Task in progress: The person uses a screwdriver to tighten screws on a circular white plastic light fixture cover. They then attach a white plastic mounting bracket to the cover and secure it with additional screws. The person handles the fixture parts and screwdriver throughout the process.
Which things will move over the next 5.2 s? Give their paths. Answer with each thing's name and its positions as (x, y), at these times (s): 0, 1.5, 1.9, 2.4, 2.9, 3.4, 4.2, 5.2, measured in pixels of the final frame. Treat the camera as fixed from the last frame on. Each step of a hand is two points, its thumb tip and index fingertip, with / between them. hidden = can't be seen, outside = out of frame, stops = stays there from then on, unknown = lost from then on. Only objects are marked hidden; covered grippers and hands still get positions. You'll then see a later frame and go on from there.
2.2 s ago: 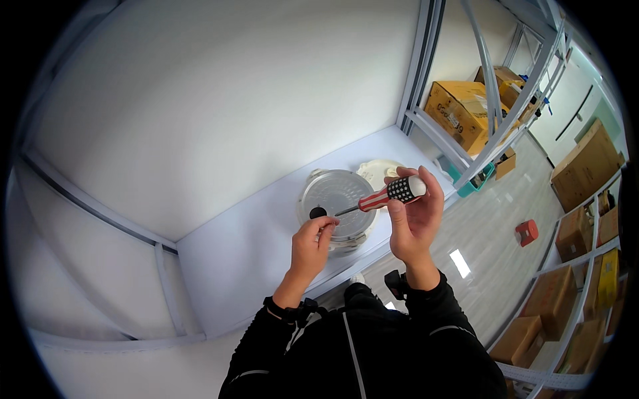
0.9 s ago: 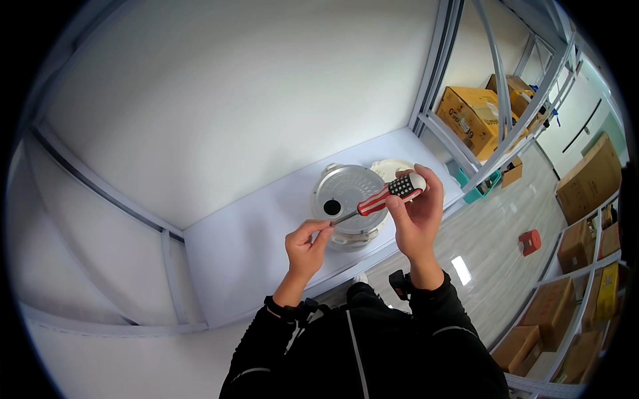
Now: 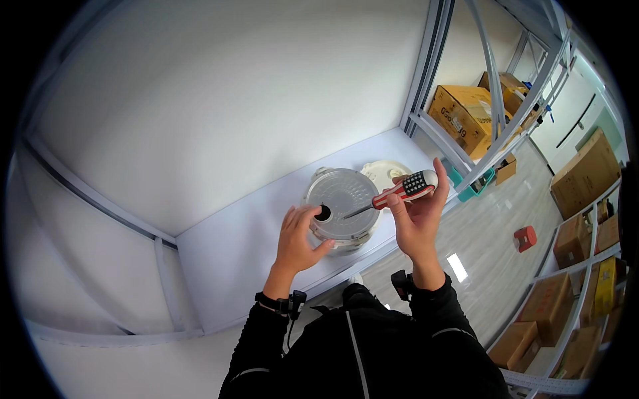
stars-and-stripes screwdriver: (393, 195) (368, 210) (359, 207) (355, 207) (365, 213) (360, 209) (363, 215) (355, 207)
left hand: (331, 240)/(321, 211) (357, 234)/(345, 232) (348, 238)/(344, 232) stops
right hand: (388, 197)/(432, 161) (361, 220)/(379, 177) (353, 217)/(366, 173) (348, 218)/(352, 183) (355, 218)/(359, 184) (352, 216)/(362, 180) (352, 224)/(359, 188) (348, 218)/(362, 172)

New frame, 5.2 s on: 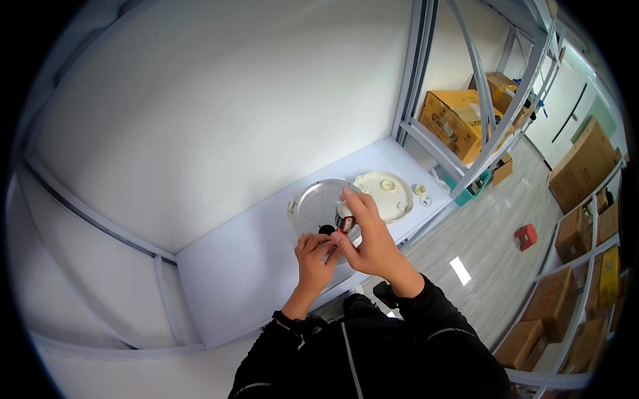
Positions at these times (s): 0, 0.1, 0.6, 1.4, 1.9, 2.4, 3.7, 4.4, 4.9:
stars-and-stripes screwdriver: (344, 220) (345, 219) (374, 202) (368, 186) (371, 224) (391, 244) (476, 279) (465, 269) (430, 226)
left hand: (339, 250)/(336, 244) (338, 250)/(336, 244) (336, 251)/(329, 235) (317, 225)/(315, 222) (320, 245)/(320, 240) (333, 265)/(330, 260) (415, 282)/(420, 277) (400, 282)/(389, 255) (318, 252)/(313, 231)
right hand: (336, 232)/(346, 186) (335, 233)/(345, 185) (359, 213)/(384, 173) (352, 199)/(376, 160) (358, 239)/(405, 191) (380, 263)/(435, 221) (486, 285)/(489, 267) (484, 275)/(492, 250) (449, 243)/(469, 222)

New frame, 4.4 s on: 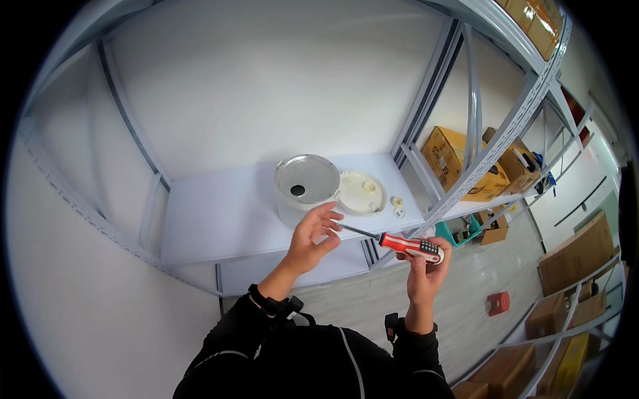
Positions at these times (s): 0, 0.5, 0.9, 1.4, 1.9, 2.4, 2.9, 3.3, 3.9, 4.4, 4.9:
stars-and-stripes screwdriver: (399, 244) (379, 199) (361, 191) (340, 188) (330, 187) (308, 178) (306, 179) (305, 179) (281, 164) (281, 168) (281, 171)
white round appliance body with metal top plate: (308, 188) (308, 188) (309, 190) (299, 185) (295, 181) stops
left hand: (339, 236)/(337, 212) (287, 207)/(290, 189) (290, 208)/(286, 195) (301, 212)/(287, 206) (293, 212)/(292, 198) (288, 210)/(289, 202) stops
right hand: (416, 255)/(431, 238) (390, 214)/(414, 206) (372, 204)/(398, 197) (351, 199)/(379, 189) (337, 190)/(365, 176) (308, 178)/(329, 159) (306, 176)/(326, 160) (302, 178)/(321, 161) (270, 170)/(281, 144) (279, 176)/(280, 145) (277, 176)/(281, 150)

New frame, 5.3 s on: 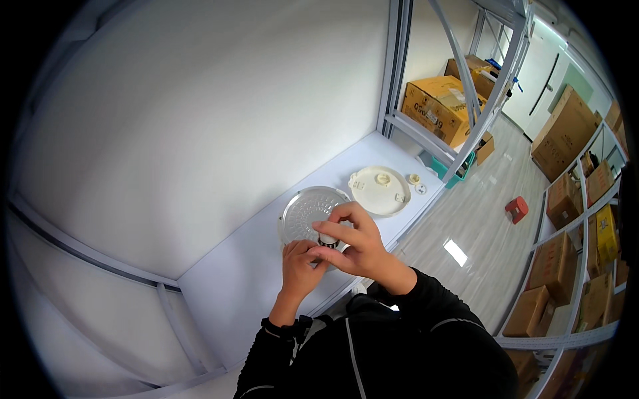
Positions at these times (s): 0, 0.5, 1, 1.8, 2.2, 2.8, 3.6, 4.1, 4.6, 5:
right hand: (324, 244)/(313, 219) (322, 250)/(319, 222) (320, 245)/(315, 216) (311, 249)/(315, 221) (319, 247)/(316, 219) (317, 249)/(309, 225) (330, 245)/(334, 204) (324, 251)/(327, 209) (324, 247)/(323, 209) (329, 247)/(324, 212)

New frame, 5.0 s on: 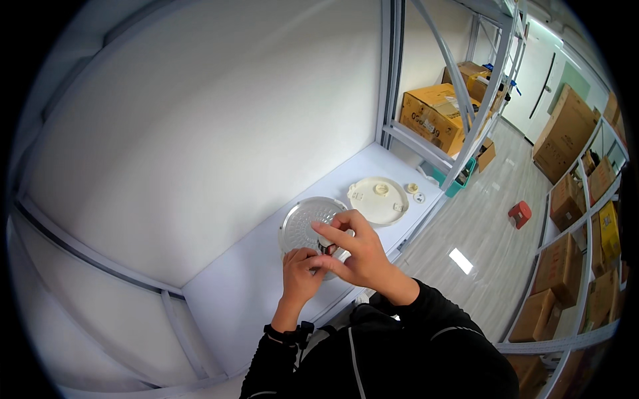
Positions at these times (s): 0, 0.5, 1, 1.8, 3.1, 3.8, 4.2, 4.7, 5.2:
stars-and-stripes screwdriver: (327, 247) (326, 241) (334, 244) (363, 235) (403, 235) (433, 216) (426, 210) (416, 214) (435, 182)
round white plastic lid: (377, 200) (377, 200) (377, 200) (377, 200) (377, 200) (377, 200) (377, 200) (371, 204) (384, 167)
left hand: (328, 264)/(324, 262) (329, 263)/(325, 260) (330, 263)/(324, 260) (327, 264)/(327, 258) (325, 263)/(326, 259) (370, 231)/(368, 221) (383, 228)/(362, 221) (368, 232)/(349, 229) (379, 203)/(359, 193)
right hand: (324, 253)/(317, 219) (319, 258)/(323, 217) (317, 258)/(330, 216) (341, 242)/(362, 213) (388, 228)/(406, 212) (422, 211)/(427, 195) (414, 205)/(414, 198) (398, 209)/(394, 201) (422, 177)/(412, 161)

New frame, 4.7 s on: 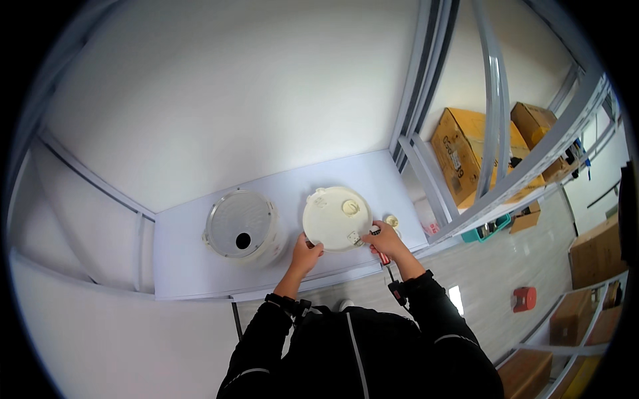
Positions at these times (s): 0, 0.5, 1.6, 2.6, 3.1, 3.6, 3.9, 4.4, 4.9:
stars-and-stripes screwdriver: (381, 251) (395, 236) (376, 253) (293, 210) (273, 207) (273, 206) (285, 198) (282, 238) (276, 222)
white round appliance body with metal top plate: (243, 226) (243, 226) (243, 226) (243, 226) (243, 226) (243, 226) (248, 229) (238, 238) (233, 239)
round white plastic lid: (337, 217) (343, 190) (327, 217) (251, 222) (241, 223) (242, 223) (244, 222) (235, 227) (231, 231)
left hand: (321, 243)/(310, 230) (323, 225)/(312, 203) (316, 222)/(304, 205) (224, 240)/(201, 235) (230, 238)/(210, 229) (228, 236)/(212, 227) (227, 236)/(211, 228) (209, 228)/(197, 227) (239, 252)/(204, 248)
right hand: (362, 237)/(369, 225) (380, 223)/(383, 198) (355, 233)/(348, 217) (280, 215)/(272, 201) (264, 211)/(255, 202) (265, 212)/(257, 201) (272, 209)/(265, 191) (272, 246)/(265, 226) (257, 236)/(264, 202)

